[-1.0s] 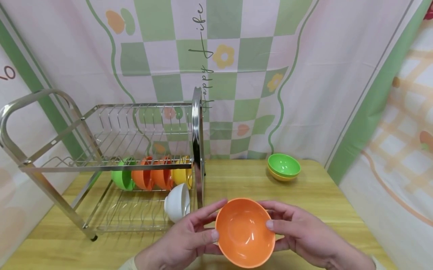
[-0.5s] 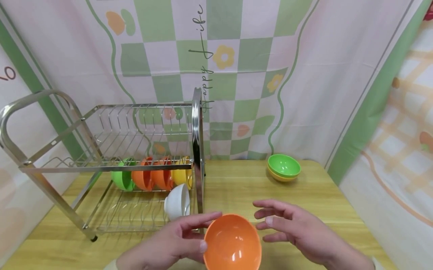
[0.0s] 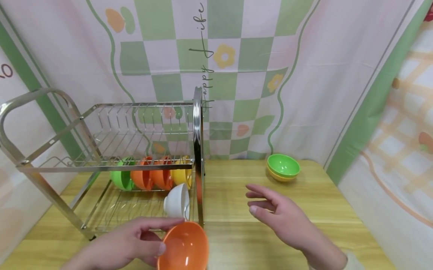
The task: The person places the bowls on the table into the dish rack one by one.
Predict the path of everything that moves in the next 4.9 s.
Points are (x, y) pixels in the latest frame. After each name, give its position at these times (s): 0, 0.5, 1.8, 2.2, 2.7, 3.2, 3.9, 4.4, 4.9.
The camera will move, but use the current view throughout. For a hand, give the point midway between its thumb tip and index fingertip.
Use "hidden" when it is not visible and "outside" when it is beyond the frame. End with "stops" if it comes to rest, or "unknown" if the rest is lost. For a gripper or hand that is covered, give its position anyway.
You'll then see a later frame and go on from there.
orange plastic bowl: (183, 249) (163, 243) (138, 205) (146, 204) (152, 204) (156, 203) stops
left hand: (183, 233) (166, 226) (147, 196) (157, 195) (163, 196) (167, 194) stops
right hand: (256, 196) (213, 186) (204, 197) stops

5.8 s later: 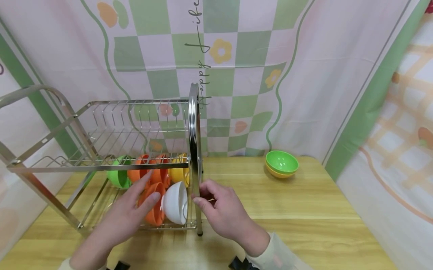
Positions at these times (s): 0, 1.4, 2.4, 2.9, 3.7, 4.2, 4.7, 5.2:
left hand: (166, 180) (198, 182) (211, 188) stops
right hand: (202, 198) (264, 174) (315, 157) (312, 159) (304, 163) (305, 166) (307, 166) (311, 163)

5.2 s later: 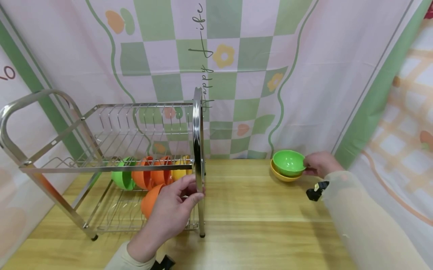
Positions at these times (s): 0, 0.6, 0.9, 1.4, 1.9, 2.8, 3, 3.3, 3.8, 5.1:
green plastic bowl: (289, 163) (293, 156) (293, 157) (292, 166) (289, 179) (277, 204) (275, 206) (271, 213) (256, 232) (237, 238)
left hand: (214, 192) (214, 193) (213, 193) (213, 193) (213, 193) (212, 190) (209, 200) (220, 220) (232, 210) (225, 219)
right hand: (313, 166) (315, 159) (316, 158) (312, 166) (310, 178) (298, 195) (296, 196) (292, 202) (278, 215) (267, 214)

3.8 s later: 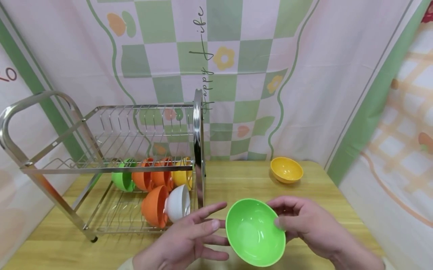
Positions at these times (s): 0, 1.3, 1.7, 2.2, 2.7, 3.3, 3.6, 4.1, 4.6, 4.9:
green plastic bowl: (256, 232) (238, 239) (188, 237) (145, 214) (123, 199) (117, 195) (122, 197) (131, 200) (137, 203) (137, 202)
left hand: (232, 211) (225, 220) (180, 216) (134, 203) (108, 193) (114, 189) (124, 191) (136, 198) (143, 198) (143, 198)
right hand: (278, 216) (267, 215) (244, 187) (212, 171) (203, 183) stops

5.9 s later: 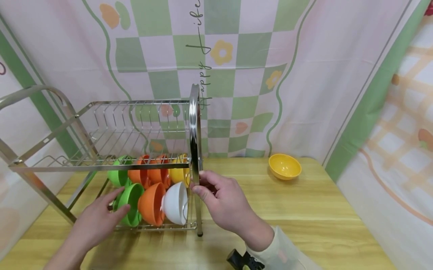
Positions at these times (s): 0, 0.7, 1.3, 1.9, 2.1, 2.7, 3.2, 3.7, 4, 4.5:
green plastic bowl: (129, 205) (120, 204) stops
left hand: (138, 194) (138, 190) (147, 181) (172, 167) (174, 166) (195, 176) (208, 176) (212, 180) stops
right hand: (200, 185) (209, 192) (253, 184) (298, 171) (307, 172) (332, 173) (331, 171) (322, 174) (316, 169) (307, 168)

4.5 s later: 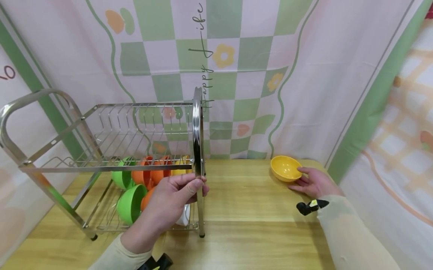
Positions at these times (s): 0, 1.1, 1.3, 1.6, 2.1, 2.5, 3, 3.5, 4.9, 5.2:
yellow plastic bowl: (286, 169) (288, 169) (289, 170) (291, 173) (289, 174) (286, 179) (284, 187) (280, 197) (243, 227) (239, 229)
left hand: (214, 183) (215, 183) (215, 184) (216, 184) (216, 184) (215, 186) (213, 185) (208, 200) (232, 212) (228, 212)
right hand: (308, 169) (309, 171) (310, 171) (310, 171) (310, 172) (309, 175) (306, 179) (303, 187) (267, 210) (266, 208)

